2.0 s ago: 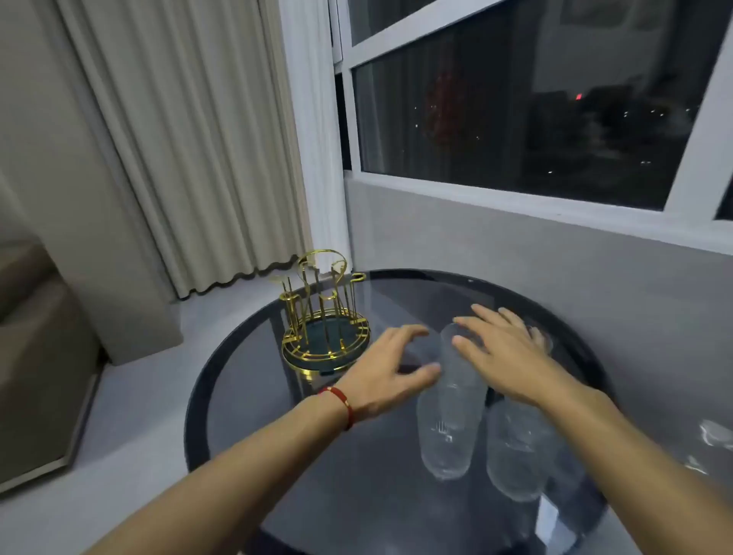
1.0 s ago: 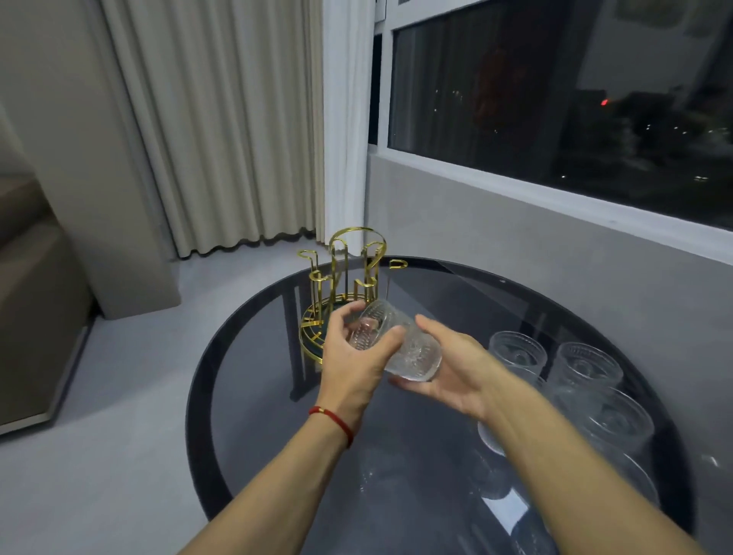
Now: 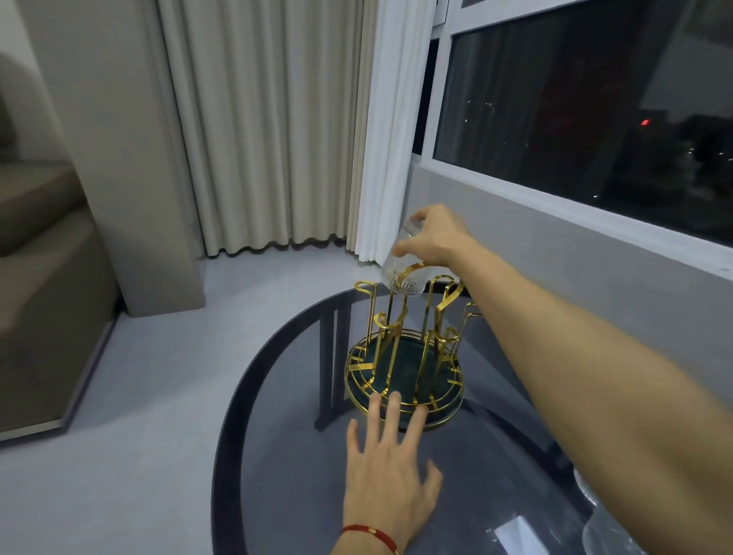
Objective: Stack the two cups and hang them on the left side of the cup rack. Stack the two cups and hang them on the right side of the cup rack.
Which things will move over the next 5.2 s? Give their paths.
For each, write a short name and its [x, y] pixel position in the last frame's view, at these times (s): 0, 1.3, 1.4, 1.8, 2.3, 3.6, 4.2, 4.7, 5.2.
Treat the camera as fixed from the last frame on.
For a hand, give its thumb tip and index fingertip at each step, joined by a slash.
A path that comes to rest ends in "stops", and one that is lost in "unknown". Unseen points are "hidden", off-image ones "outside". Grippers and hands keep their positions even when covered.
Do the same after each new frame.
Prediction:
clear textured glass cup: [408, 261] [397, 295] stops
clear textured glass cup: outside outside outside outside outside [484, 263] [443, 296] [446, 302] [446, 302]
left hand: [435, 459]/[424, 401] [463, 471]/[444, 403] [530, 508]/[510, 430] outside outside/[618, 534] [442, 450]/[426, 393] [440, 450]/[426, 394] [438, 450]/[425, 396] [542, 524]/[514, 434]
right hand: [392, 252]/[413, 220] [551, 393]/[524, 367] [639, 498]/[605, 454] outside outside [482, 246]/[502, 227] [450, 294]/[439, 263] [483, 282]/[469, 260] outside

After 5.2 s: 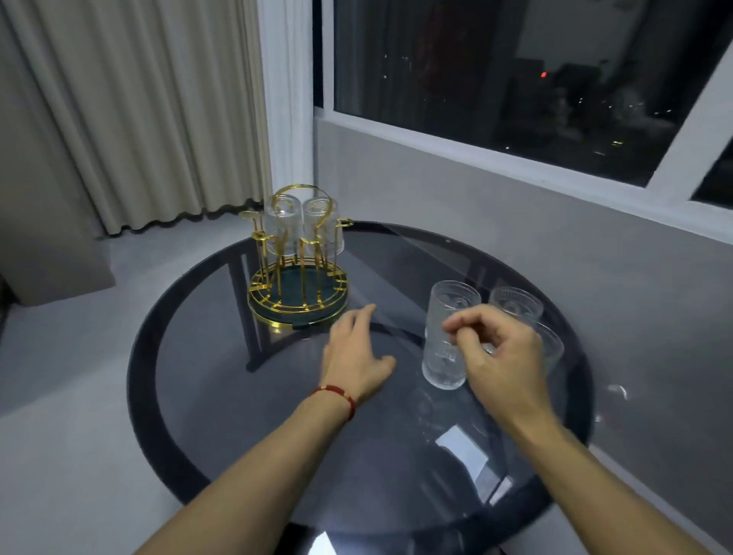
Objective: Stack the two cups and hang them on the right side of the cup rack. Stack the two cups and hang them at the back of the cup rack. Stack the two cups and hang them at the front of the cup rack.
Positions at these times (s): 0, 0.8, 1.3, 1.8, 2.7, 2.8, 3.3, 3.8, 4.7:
clear textured glass cup: [446, 352] [400, 361] [343, 320] [301, 236] [243, 209] [246, 218] [251, 242] stops
clear textured glass cup: [545, 347] [545, 347] [545, 347] [545, 347] [545, 347] [545, 347] [545, 347] [545, 347] [514, 367]
left hand: [389, 357]/[372, 306] [423, 367]/[387, 317] [338, 311]/[321, 293] [318, 343]/[298, 301] [310, 345]/[297, 303] [310, 345]/[297, 302] [307, 343]/[297, 304] [308, 346]/[295, 305] [469, 380]/[453, 332]
right hand: [466, 329]/[445, 328] [452, 352]/[441, 341] [368, 313]/[354, 313] [306, 222]/[321, 185] [225, 193]/[236, 166] [229, 204]/[239, 178] [252, 226]/[244, 205] [303, 302]/[289, 265] [492, 380]/[521, 346]

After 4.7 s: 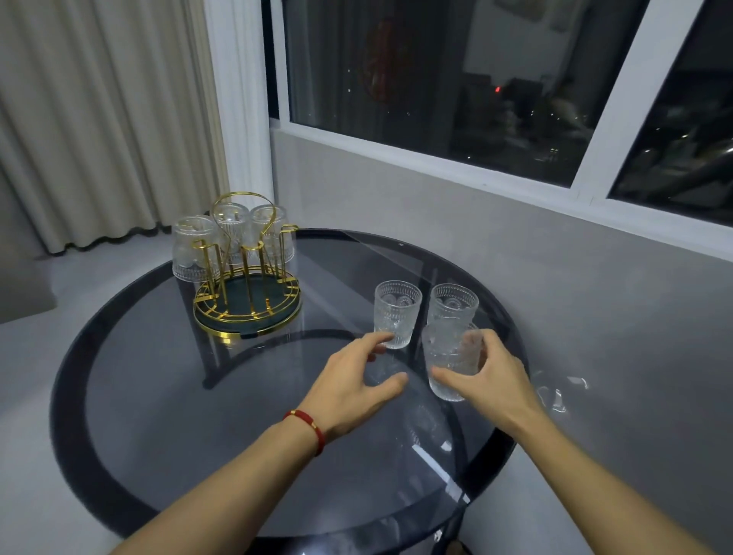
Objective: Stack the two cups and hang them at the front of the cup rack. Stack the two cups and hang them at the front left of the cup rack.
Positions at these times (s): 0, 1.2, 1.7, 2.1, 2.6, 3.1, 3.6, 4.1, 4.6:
clear textured glass cup: [451, 359] [320, 233] [288, 230] [284, 250] stops
clear textured glass cup: [396, 314] [396, 314] [396, 314] [396, 314] [396, 314] [396, 314] [401, 314] [362, 344] [305, 316]
left hand: [406, 373]/[393, 329] [275, 339]/[262, 312] [273, 344]/[261, 311] [273, 343]/[261, 310] [272, 344]/[260, 310] [337, 351]/[322, 305] [422, 308]/[380, 266] [386, 342]/[352, 298] [274, 294]/[276, 294]
right hand: [430, 372]/[458, 338] [324, 219]/[351, 198] [282, 217]/[301, 187] [272, 241]/[285, 213] [301, 271]/[307, 230] [412, 351]/[403, 324] [443, 346]/[434, 328] [404, 353]/[398, 332] [330, 304]/[319, 308]

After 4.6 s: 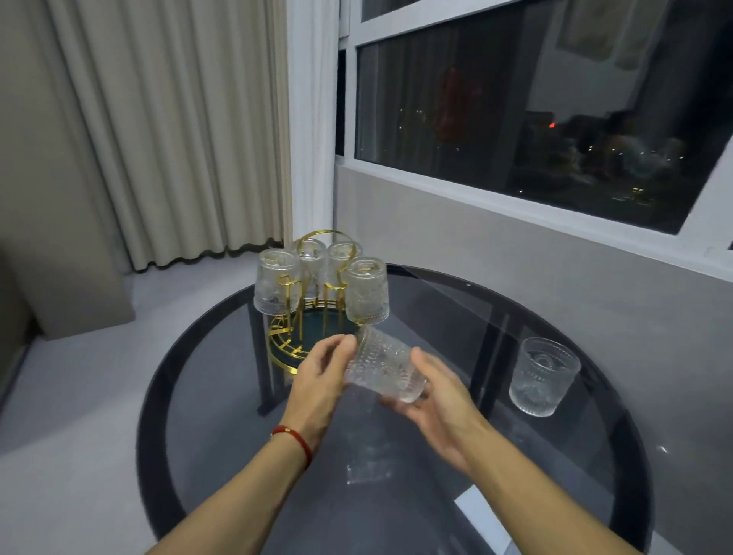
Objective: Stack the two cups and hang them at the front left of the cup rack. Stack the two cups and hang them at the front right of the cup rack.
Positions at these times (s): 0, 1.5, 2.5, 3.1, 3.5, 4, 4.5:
clear textured glass cup: [385, 364] [289, 305] stops
clear textured glass cup: [543, 377] [543, 377] [467, 371] [385, 332] [348, 279] [328, 304] [326, 312]
left hand: [359, 340]/[355, 336] [329, 393]/[317, 352] [464, 388]/[418, 344] [370, 325]/[343, 313] [341, 380]/[323, 347] [330, 393]/[320, 350] [318, 393]/[320, 350]
right hand: [410, 352]/[396, 354] [318, 295]/[315, 278] [448, 404]/[473, 362] [412, 318]/[407, 312] [342, 257]/[366, 228] [315, 280]/[328, 264] [316, 287]/[326, 272]

